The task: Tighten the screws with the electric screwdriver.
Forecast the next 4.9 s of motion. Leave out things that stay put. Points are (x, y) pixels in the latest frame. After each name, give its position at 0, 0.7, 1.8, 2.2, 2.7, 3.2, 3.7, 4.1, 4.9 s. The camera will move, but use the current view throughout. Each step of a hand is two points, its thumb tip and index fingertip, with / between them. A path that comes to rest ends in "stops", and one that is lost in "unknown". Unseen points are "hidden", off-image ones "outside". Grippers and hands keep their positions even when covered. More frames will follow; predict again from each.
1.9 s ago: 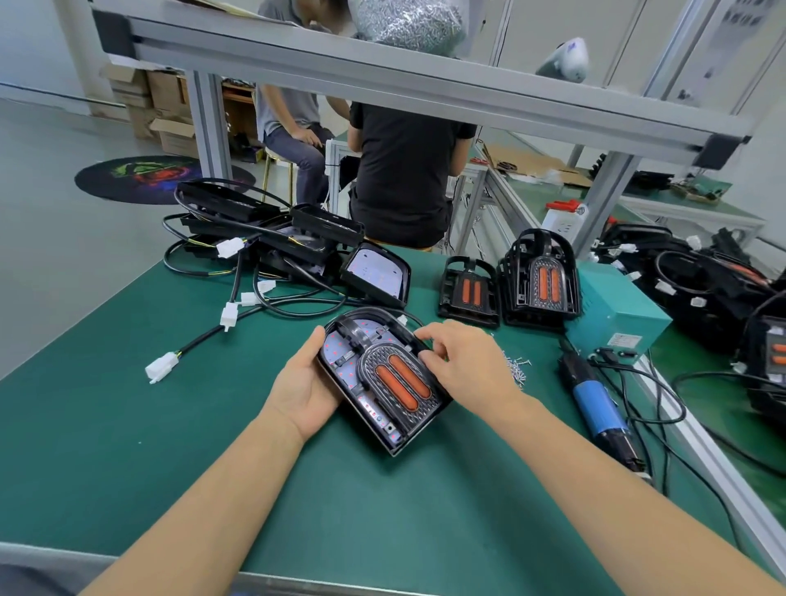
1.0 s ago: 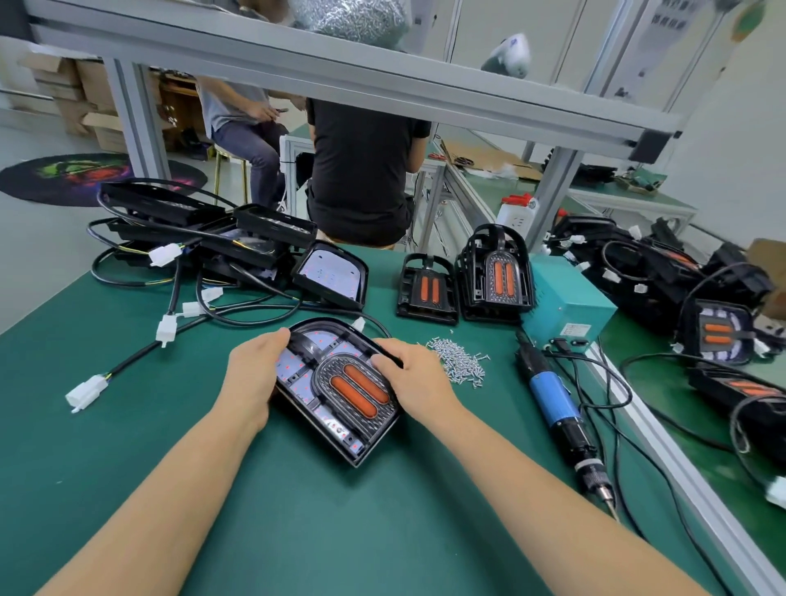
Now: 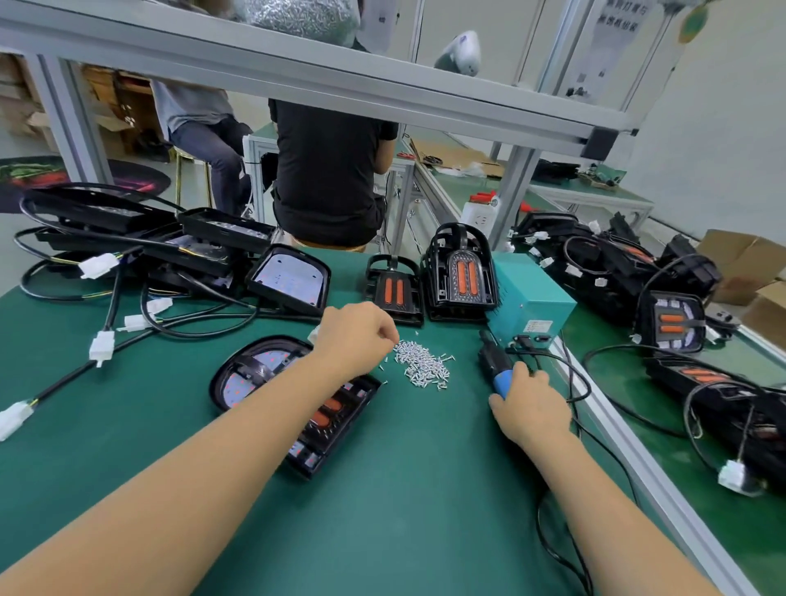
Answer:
black lamp casing with orange reflectors and cable: (295, 403) (295, 403) (295, 403) (295, 403) (295, 403) (295, 403) (295, 403) (305, 402) (310, 400)
blue and black electric screwdriver: (507, 386) (507, 386) (530, 304) (491, 271) (454, 266) (448, 275) (424, 284) (420, 284) (363, 275)
small silver screw: hidden hidden (345, 339) (325, 357) (313, 352) (315, 349) (295, 341) (300, 349) (283, 352)
left hand: (387, 333)/(399, 340) (376, 364)/(384, 358) (339, 340)/(345, 332) (320, 358)/(330, 360) (312, 360)/(324, 354) (313, 358)/(321, 352) (291, 349)/(302, 343) (230, 356)/(222, 345) (234, 359)/(229, 378)
right hand: (497, 390)/(519, 371) (496, 387)/(517, 361) (502, 269)/(513, 269) (491, 224)/(502, 219) (457, 222)/(474, 211) (455, 238)/(473, 221) (418, 254)/(449, 227) (414, 261)/(443, 233) (353, 263)/(384, 232)

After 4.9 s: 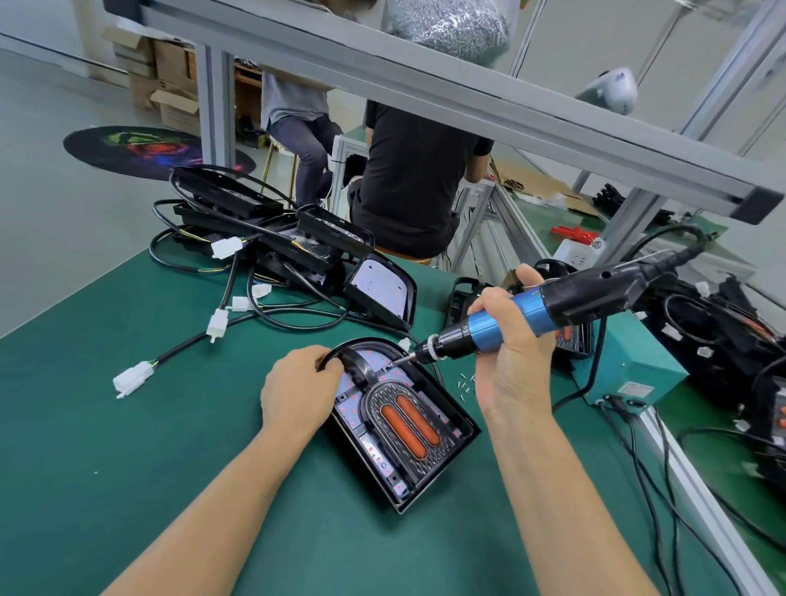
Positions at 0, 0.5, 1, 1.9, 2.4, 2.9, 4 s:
blue and black electric screwdriver: (516, 317) (504, 311) (489, 297) (480, 300) (487, 304) (481, 308) (665, 415)
left hand: (328, 359)/(321, 378) (327, 361)/(319, 380) (345, 367)/(360, 359) (344, 374)/(363, 359) (340, 378)/(357, 367) (340, 377)/(355, 368) (413, 345)/(419, 340)
right hand: (477, 293)/(515, 267) (465, 292)/(499, 261) (444, 286)/(478, 250) (437, 287)/(475, 253) (441, 288)/(465, 285) (436, 293)/(461, 287) (640, 374)/(680, 371)

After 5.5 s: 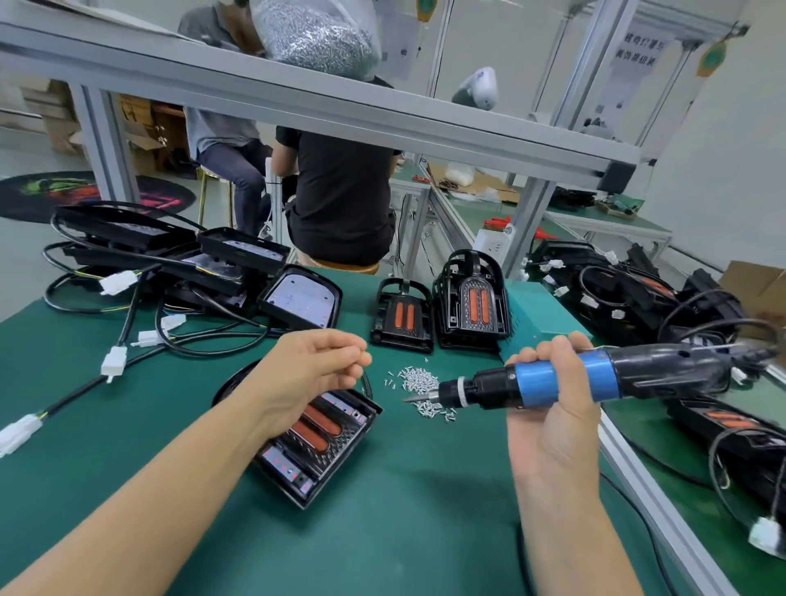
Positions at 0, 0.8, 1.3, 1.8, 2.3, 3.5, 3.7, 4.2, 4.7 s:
blue and black electric screwdriver: (565, 379) (525, 356) (516, 356) (475, 355) (468, 357) (578, 386) (594, 385) (560, 362) (491, 346)
small silver screw: (367, 356) (347, 382) (344, 386) (350, 410) (350, 417) hidden hidden hidden hidden
small silver screw: hidden hidden hidden hidden hidden (425, 378) (430, 376) (370, 373) (311, 386)
left hand: (359, 356)/(365, 351) (340, 395)/(354, 382) (340, 400)/(350, 387) (331, 395)/(339, 403) (342, 392)/(344, 399) (418, 380)/(425, 384) (428, 372)/(429, 380) (378, 392)/(373, 381) (309, 395)/(317, 386)
right hand: (542, 338)/(568, 334) (510, 313)/(530, 307) (498, 314)/(522, 305) (444, 324)/(476, 309) (436, 326)/(465, 326) (558, 345)/(584, 349) (578, 341)/(598, 347) (551, 317)/(558, 321) (476, 303)/(490, 301)

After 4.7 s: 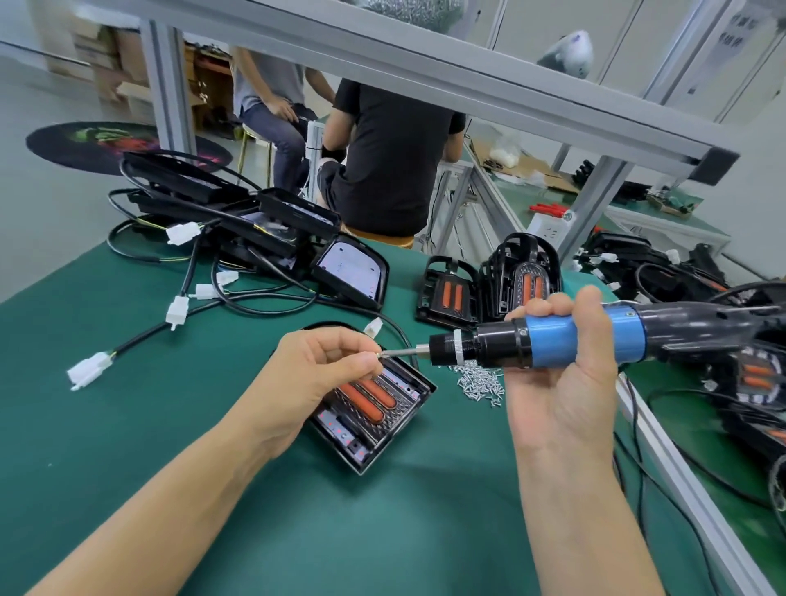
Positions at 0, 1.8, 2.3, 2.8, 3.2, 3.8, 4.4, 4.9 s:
black lamp casing with orange reflectors and cable: (356, 396) (338, 392) (351, 390) (360, 388) stops
blue and black electric screwdriver: (583, 335) (398, 322) (525, 369) (636, 411) (636, 397) (620, 386) (617, 380) (621, 370)
small silver screw: (379, 355) (278, 387) hidden hidden hidden hidden hidden hidden
small silver screw: hidden hidden hidden hidden (483, 368) (474, 367) (467, 363) (473, 373)
left hand: (379, 365)/(384, 356) (286, 367)/(292, 369) (293, 356)/(300, 357) (486, 355)/(490, 357) (476, 375)/(482, 368) (474, 378)/(482, 374) (459, 368)/(467, 365) (438, 365)/(440, 370)
right hand: (578, 288)/(582, 287) (366, 291)/(388, 286) unknown

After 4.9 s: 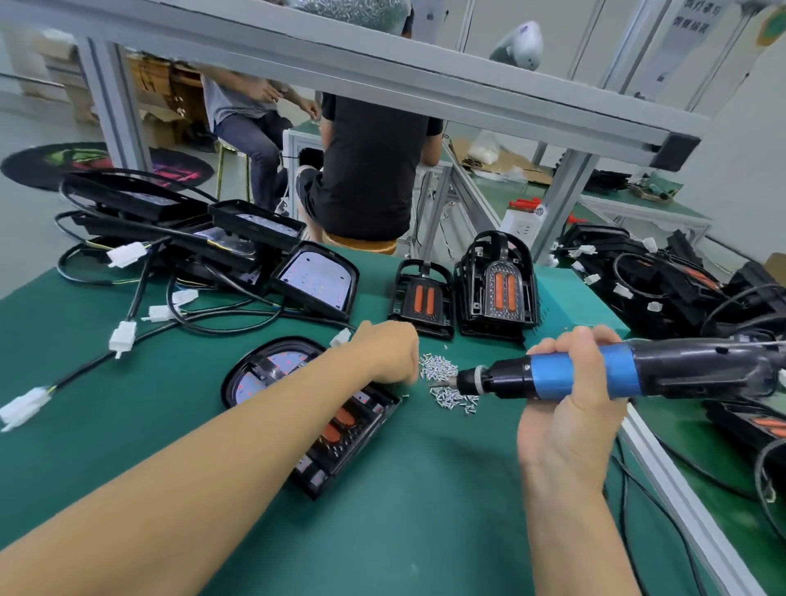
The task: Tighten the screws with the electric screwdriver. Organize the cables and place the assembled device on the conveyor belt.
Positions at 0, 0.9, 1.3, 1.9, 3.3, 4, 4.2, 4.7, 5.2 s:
blue and black electric screwdriver: (585, 372) (402, 389) (384, 389) (430, 390) (555, 419) (554, 421) (559, 454) (562, 440) (562, 440)
small silver screw: (434, 383) (283, 484) (275, 488) hidden hidden hidden hidden hidden hidden
left hand: (406, 375)/(410, 380) (258, 385)/(226, 360) (257, 385)/(228, 362) (257, 385)/(225, 359) (256, 395)/(233, 371) (254, 394)/(231, 368) (255, 392)/(231, 367) (252, 389)/(230, 354) (209, 343)/(206, 322)
right hand: (562, 326)/(590, 328) (376, 361)/(401, 323) (361, 357)/(399, 342) (410, 337)/(446, 308) (535, 412)/(567, 402) (523, 403)/(569, 402) (507, 379)/(543, 360) (352, 403)/(350, 397) (364, 410)/(356, 401)

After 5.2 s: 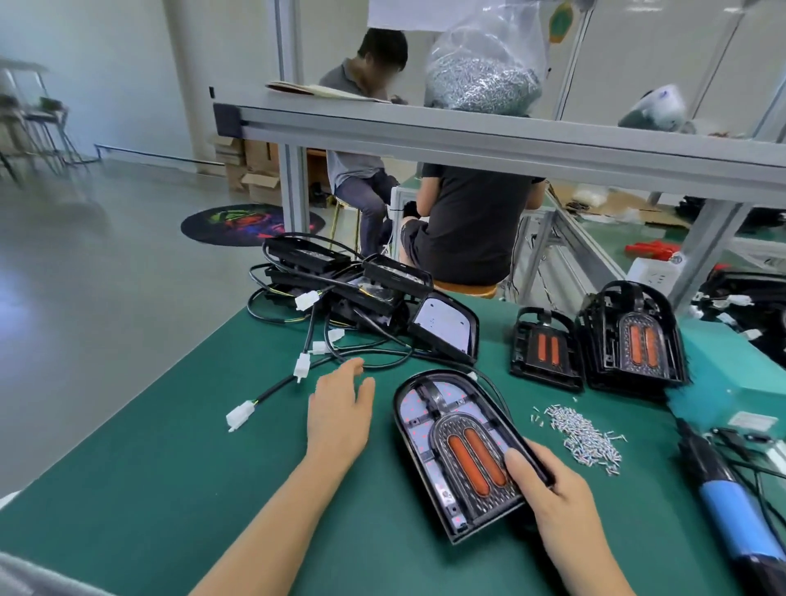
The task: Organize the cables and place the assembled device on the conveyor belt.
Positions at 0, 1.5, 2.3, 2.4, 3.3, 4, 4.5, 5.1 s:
black lamp casing with orange reflectors and cable: (467, 452) (493, 397) (464, 394) (463, 397) (553, 422) outside outside outside
left hand: (366, 376)/(361, 358) (329, 344)/(336, 328) (438, 398)/(443, 369) (443, 402)/(440, 370) (526, 418)/(536, 392) outside outside outside
right hand: (506, 453)/(497, 443) (531, 431)/(508, 430) (515, 414)/(496, 402) (515, 411)/(492, 408) (588, 443)/(595, 397) outside outside outside

